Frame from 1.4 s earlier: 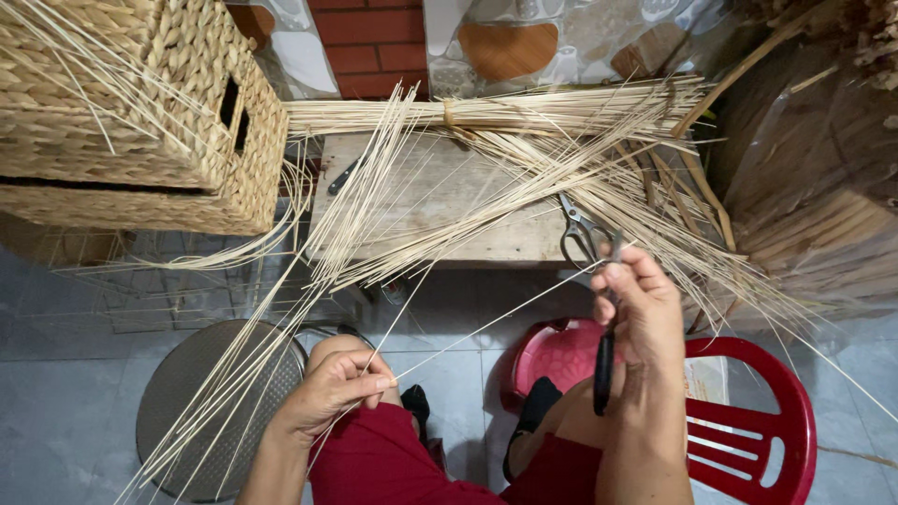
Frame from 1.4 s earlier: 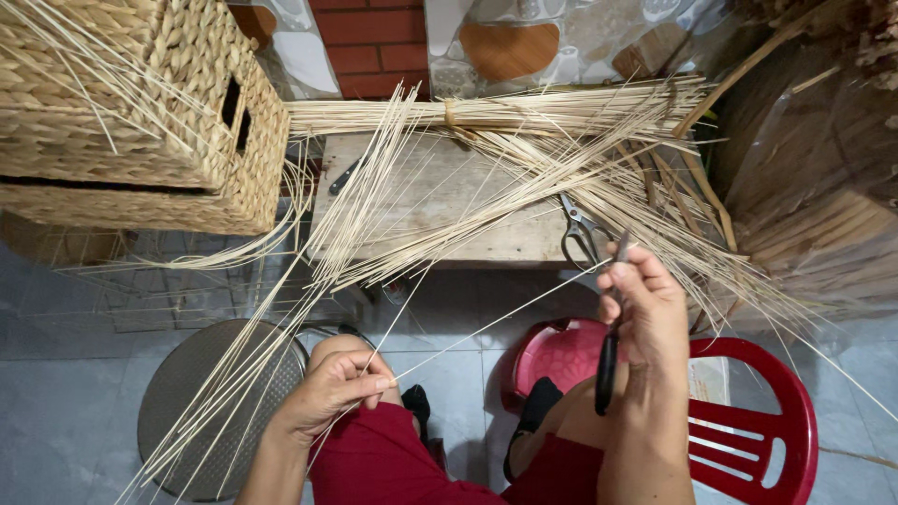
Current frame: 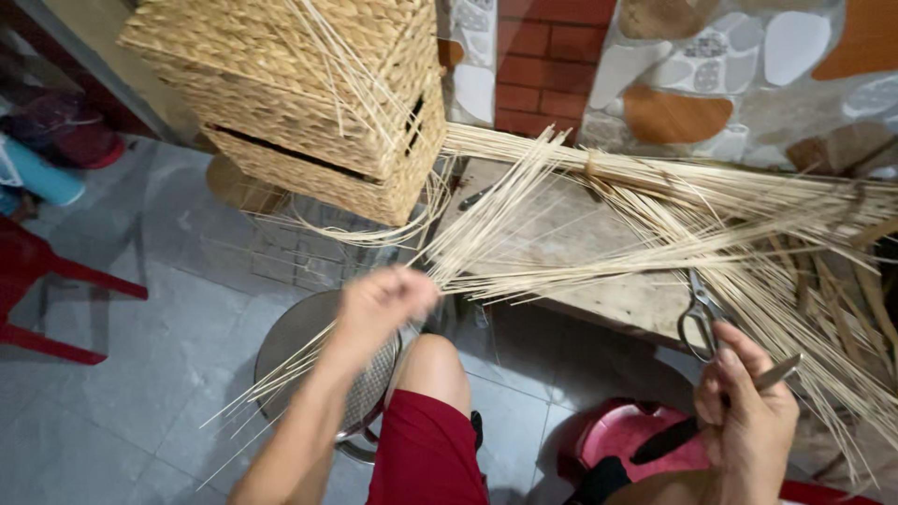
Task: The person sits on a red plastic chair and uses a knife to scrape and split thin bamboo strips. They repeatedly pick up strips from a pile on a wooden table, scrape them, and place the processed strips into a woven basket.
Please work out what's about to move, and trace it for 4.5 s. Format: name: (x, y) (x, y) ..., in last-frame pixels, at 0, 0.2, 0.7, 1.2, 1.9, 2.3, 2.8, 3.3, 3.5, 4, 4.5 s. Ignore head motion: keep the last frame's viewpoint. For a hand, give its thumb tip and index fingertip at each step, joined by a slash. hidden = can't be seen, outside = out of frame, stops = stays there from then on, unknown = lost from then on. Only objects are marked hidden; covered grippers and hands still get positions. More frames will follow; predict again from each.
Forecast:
black-handled knife: (713, 411) (707, 413) (706, 412) (664, 430) (644, 414) (633, 416) (664, 413) (626, 414) (653, 413) (698, 416) (650, 416)
thin bamboo strip: (414, 267) (301, 105) (298, 45) hidden hidden hidden hidden hidden hidden hidden hidden
thin bamboo strip: (376, 288) (270, 157) (271, 122) (358, 155) (523, 397) (510, 395) (545, 380) (525, 389) (510, 395) (500, 396) (490, 387)
left hand: (428, 296)/(432, 288) (304, 130)/(306, 130) (279, 54)/(280, 58) (364, 129)/(380, 141) (545, 382)/(557, 385) (524, 385)/(537, 382) (522, 385)/(533, 391) (544, 382)/(549, 382) (528, 391)/(532, 394) (504, 397)/(511, 402) (503, 384)/(512, 388)
right hand: (726, 354)/(720, 330) (714, 357)/(707, 335) (707, 357)/(700, 336) (695, 348)/(661, 326) (630, 357)/(619, 329) (613, 361)/(607, 338) (655, 359)/(651, 340) (614, 364)/(611, 347) (645, 361)/(640, 343) (703, 356)/(700, 341) (644, 361)/(639, 332)

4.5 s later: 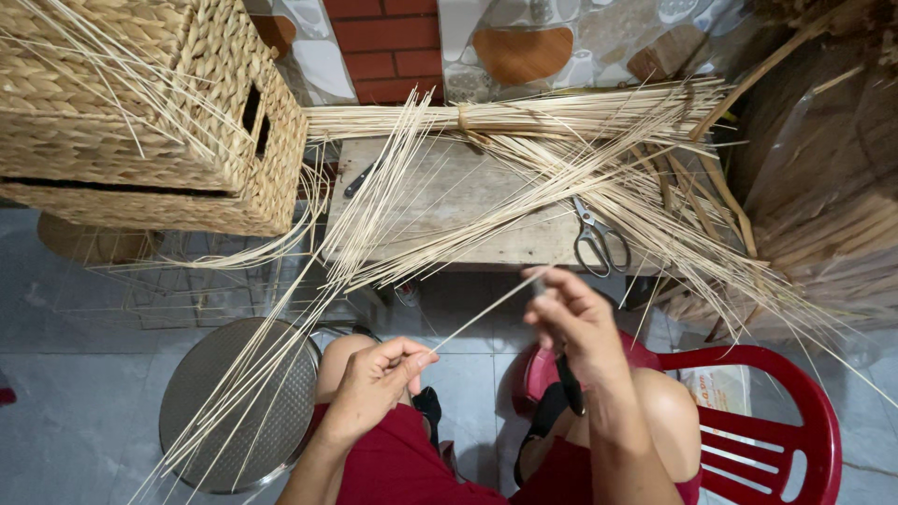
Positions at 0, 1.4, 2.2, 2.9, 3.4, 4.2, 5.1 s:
black-handled knife: (558, 348) (542, 353) (583, 337) (548, 347) (584, 334) (541, 347) (530, 355)
thin bamboo strip: (410, 368) (427, 368) (420, 371) (443, 340) (454, 338) (492, 308) (550, 263)
left hand: (424, 359)/(434, 361) (438, 360)/(445, 361) (425, 368)/(433, 366) (454, 334)/(461, 331) (454, 339)/(460, 335) (459, 331)/(464, 332) (463, 330)/(466, 330)
right hand: (542, 299)/(534, 273) (517, 311)/(509, 294) (576, 276)/(573, 265) (521, 304)/(513, 285) (569, 277)/(562, 258) (521, 303)/(513, 288) (512, 311)/(503, 295)

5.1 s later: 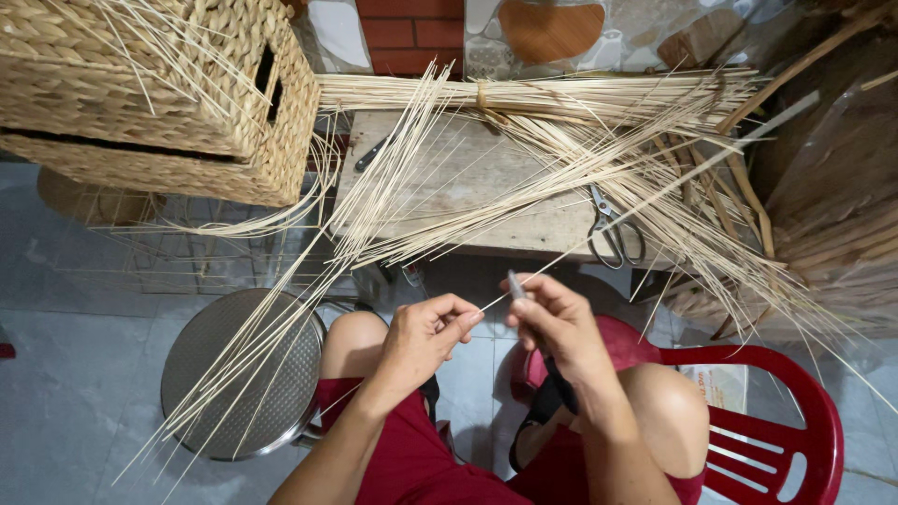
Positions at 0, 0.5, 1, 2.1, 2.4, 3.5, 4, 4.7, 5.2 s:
black-handled knife: (542, 345) (572, 333) (604, 324) (589, 327) (557, 336) (550, 341) (560, 332) (513, 349) (511, 353)
thin bamboo strip: (568, 252) (587, 251) (575, 269) (613, 237) (653, 209) (669, 248) (639, 220) (654, 197) (654, 196)
left hand: (475, 315)/(477, 316) (473, 318)/(474, 319) (456, 329)/(457, 331) (473, 315)/(475, 315) (478, 313)/(481, 311) (479, 304)/(480, 307) (436, 325)/(440, 323) (457, 318)/(463, 311) (454, 314)/(456, 304)
right hand: (525, 300)/(517, 282) (559, 282)/(553, 266) (609, 260)/(606, 246) (577, 273)/(572, 251) (538, 291)/(529, 273) (530, 293)/(524, 277) (538, 285)/(531, 267) (488, 311)/(480, 295) (487, 313)/(479, 293)

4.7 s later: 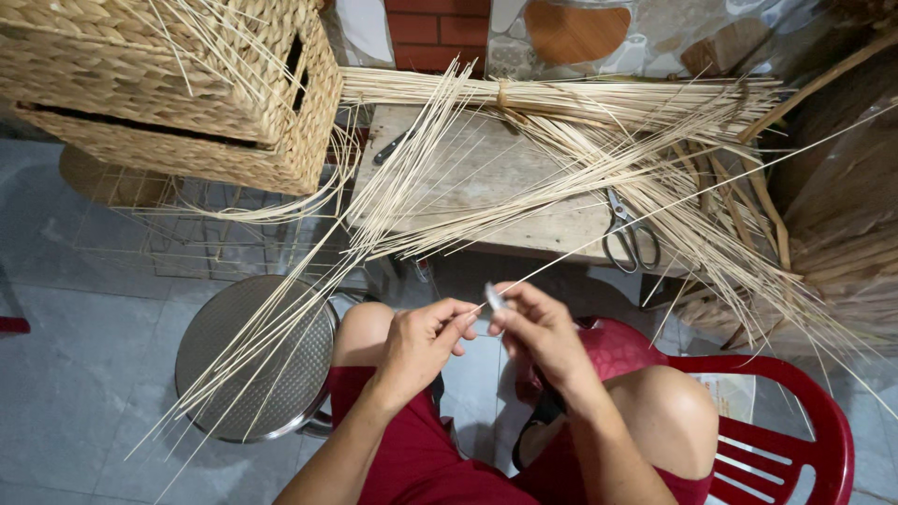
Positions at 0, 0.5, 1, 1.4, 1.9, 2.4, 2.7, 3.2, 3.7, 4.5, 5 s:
black-handled knife: (525, 351) (522, 354) (529, 350) (539, 347) (541, 343) (594, 327) (602, 326) (629, 327) (656, 329) (666, 319) (662, 316)
thin bamboo strip: (673, 205) (674, 204) (670, 194) (674, 193) (647, 184) (639, 238) (626, 251) (589, 274) (526, 278) (112, 18) outside
left hand: (471, 317)/(476, 310) (468, 313)/(471, 303) (463, 317)/(465, 307) (455, 320)/(456, 309) (463, 329)/(468, 316) (440, 334)/(452, 331) (424, 339)/(435, 336) (372, 342)/(385, 335) (307, 334)/(325, 326) (152, 63)/(134, 33) outside
right hand: (501, 312)/(493, 295) (500, 314)/(493, 294) (506, 308)/(501, 289) (522, 298)/(518, 282) (523, 293)/(520, 276) (588, 271)/(586, 260) (601, 268)/(598, 257) (642, 266)/(638, 255) (693, 264)/(695, 248) (699, 270)/(696, 260) (691, 270)/(687, 263)

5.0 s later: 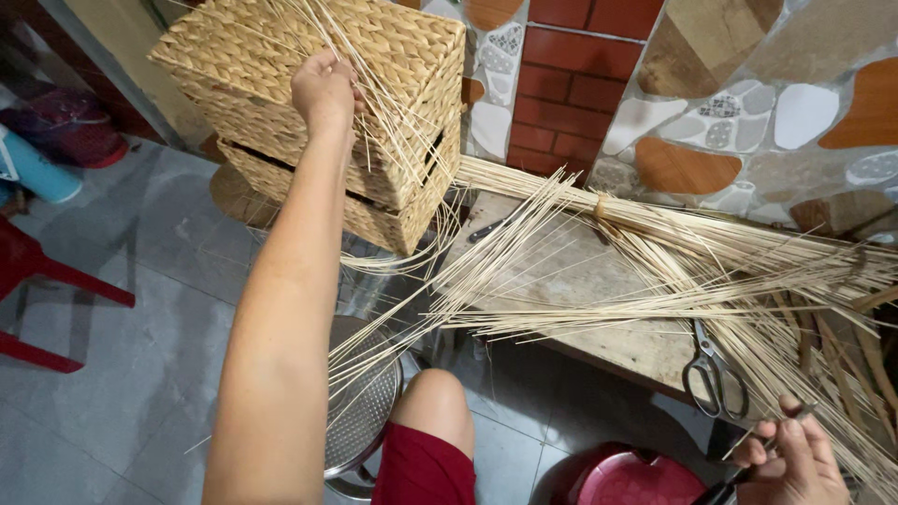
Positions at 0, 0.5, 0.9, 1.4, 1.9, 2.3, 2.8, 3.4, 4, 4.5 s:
black-handled knife: (747, 469) (734, 467) (694, 474) (726, 482) (731, 487) (742, 489) (744, 485) (738, 484) (712, 481) (673, 473)
thin bamboo strip: hidden hidden hidden hidden hidden hidden hidden (621, 290) (626, 254) (539, 384)
left hand: (346, 63)/(343, 55) (359, 60)/(356, 54) (562, 367)/(572, 355) (598, 439)/(609, 425) (622, 417)/(642, 399) (576, 299)/(580, 293) (569, 305)/(565, 302) (588, 296)/(587, 292) (600, 269)/(604, 261) (542, 386)/(552, 381)
right hand: (788, 425)/(785, 416) (780, 419)/(774, 408) (727, 412)/(721, 393) (764, 421)/(755, 400) (794, 432)/(787, 407) (792, 437)/(784, 407) (792, 438)/(775, 407) (796, 436)/(777, 403) (748, 420)/(738, 394) (665, 408)/(672, 370)

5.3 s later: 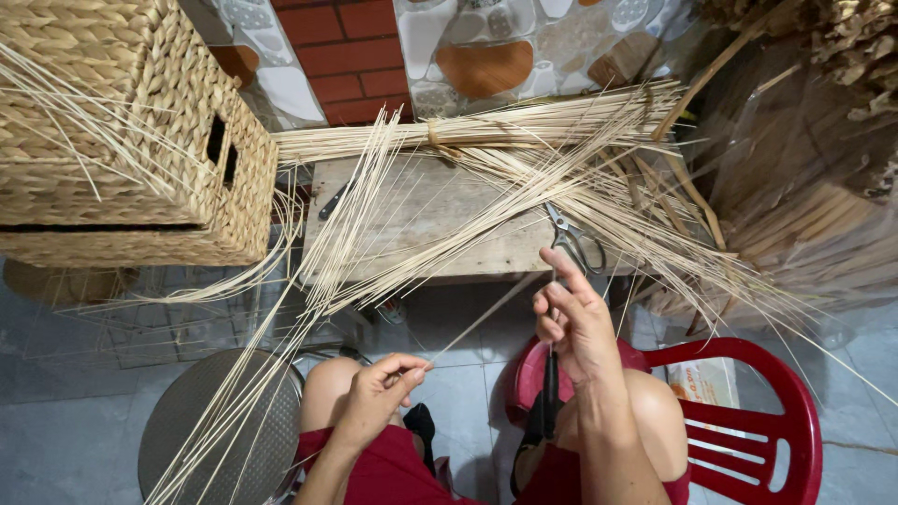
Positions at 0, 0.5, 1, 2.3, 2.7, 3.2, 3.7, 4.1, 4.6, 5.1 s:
black-handled knife: (551, 344) (549, 346) (533, 359) (533, 356) (539, 355) (545, 354) (546, 355) (580, 345) (692, 343) (738, 356)
thin bamboo strip: (428, 362) (485, 333) (479, 318) (476, 305) (483, 310) (519, 308) (519, 302) (569, 291) (621, 317) (580, 309)
left hand: (420, 375)/(428, 367) (432, 383)/(438, 367) (490, 312)/(497, 307) (497, 286)/(502, 284) (497, 295)/(504, 294) (514, 310)/(517, 310) (504, 309)/(509, 314) (437, 274)/(446, 278) (337, 280)/(344, 283) (343, 325)/(347, 324)
right hand: (556, 284)/(549, 252) (553, 284)/(542, 257) (522, 299)/(515, 266) (520, 300)/(516, 262) (536, 288)/(530, 266) (542, 285)/(536, 284) (541, 287)/(534, 281) (605, 273)/(597, 274) (768, 291)/(759, 295) (830, 316)/(824, 316)

